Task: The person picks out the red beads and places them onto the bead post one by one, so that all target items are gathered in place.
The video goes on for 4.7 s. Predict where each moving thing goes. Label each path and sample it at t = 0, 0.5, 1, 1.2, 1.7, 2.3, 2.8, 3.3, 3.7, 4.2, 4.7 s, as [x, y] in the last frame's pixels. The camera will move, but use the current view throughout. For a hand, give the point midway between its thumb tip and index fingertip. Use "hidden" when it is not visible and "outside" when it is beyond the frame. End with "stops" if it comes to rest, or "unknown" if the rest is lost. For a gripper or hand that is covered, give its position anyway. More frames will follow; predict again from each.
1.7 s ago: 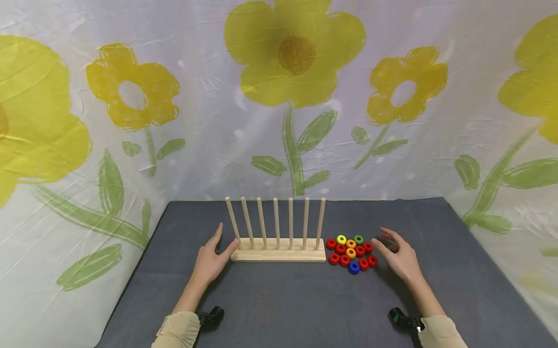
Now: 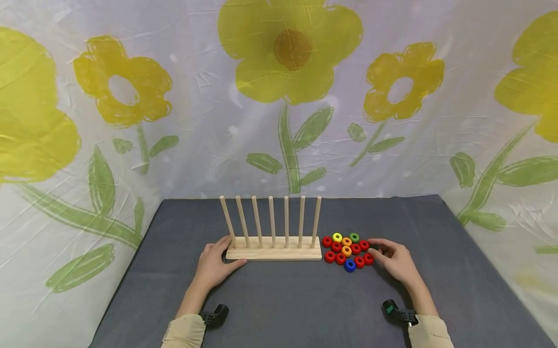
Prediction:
red ring bead: [364, 245] [364, 245] [363, 244] [364, 244] [366, 239] [363, 230] [358, 225] [354, 220] [349, 216] [344, 211] [342, 206]
right hand: [359, 245] [357, 244] [355, 244] [355, 244] [356, 238] [354, 230] [350, 226] [346, 220] [341, 217] [336, 212] [335, 207]

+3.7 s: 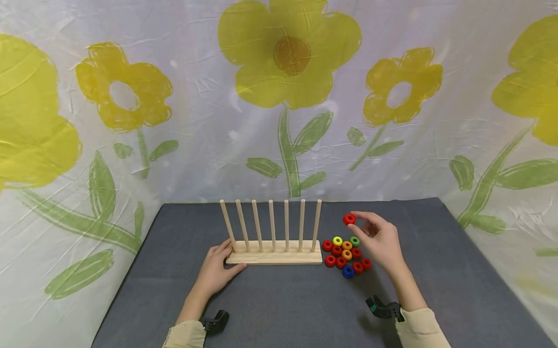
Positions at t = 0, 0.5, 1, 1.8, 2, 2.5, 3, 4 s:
red ring bead: [350, 219] [344, 214] [342, 210] [337, 204] [336, 203] [333, 201] [328, 199] [322, 198]
right hand: [342, 220] [337, 216] [335, 211] [330, 206] [329, 205] [326, 203] [320, 202] [315, 200]

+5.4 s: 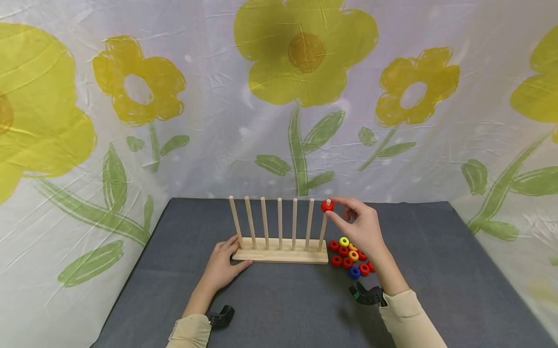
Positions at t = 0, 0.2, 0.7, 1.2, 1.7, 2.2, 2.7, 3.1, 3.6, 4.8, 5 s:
red ring bead: [327, 206] [320, 249] stops
right hand: [320, 207] [320, 207] [322, 211] [330, 220] [337, 226] [341, 230] [345, 234] [349, 235] [353, 238] [368, 248] [370, 251]

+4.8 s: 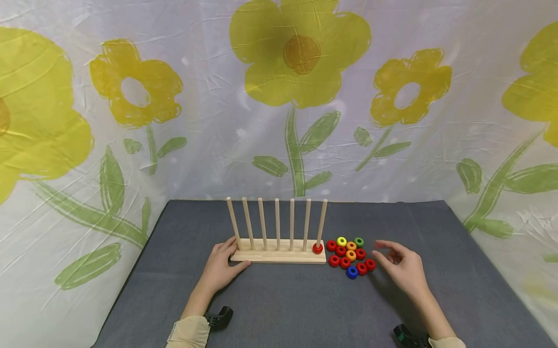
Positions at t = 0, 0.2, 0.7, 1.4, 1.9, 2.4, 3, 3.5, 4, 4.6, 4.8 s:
right hand: [365, 247] [367, 250] [369, 253] [368, 257] [366, 260] [363, 262] [361, 264] [361, 263] [362, 261] [363, 257] [362, 255]

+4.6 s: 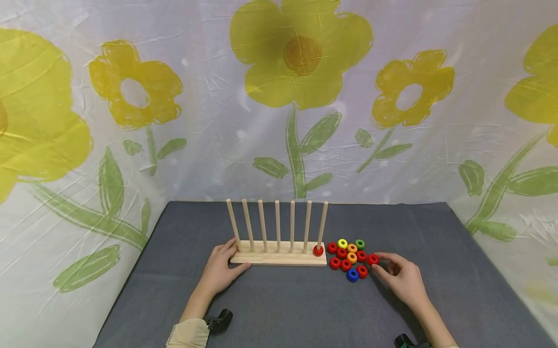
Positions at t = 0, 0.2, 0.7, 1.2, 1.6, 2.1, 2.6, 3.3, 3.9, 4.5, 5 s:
red ring bead: [373, 259] [372, 258] [369, 253] [366, 247] [362, 244] [357, 240] [352, 237] [344, 228] [338, 219] [336, 210] [336, 206]
right hand: [364, 259] [363, 258] [360, 253] [357, 248] [354, 245] [350, 241] [344, 238] [337, 229] [331, 220] [329, 212] [329, 207]

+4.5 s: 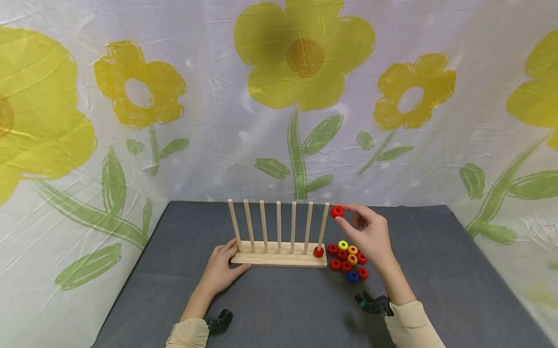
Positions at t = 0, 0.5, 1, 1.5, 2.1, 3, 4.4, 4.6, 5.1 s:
red ring bead: [337, 212] [337, 207] [337, 202] [334, 200] [329, 201] [327, 204] [319, 248] stops
right hand: [330, 213] [330, 209] [330, 204] [327, 202] [322, 202] [321, 205] [330, 216] [335, 220] [341, 225]

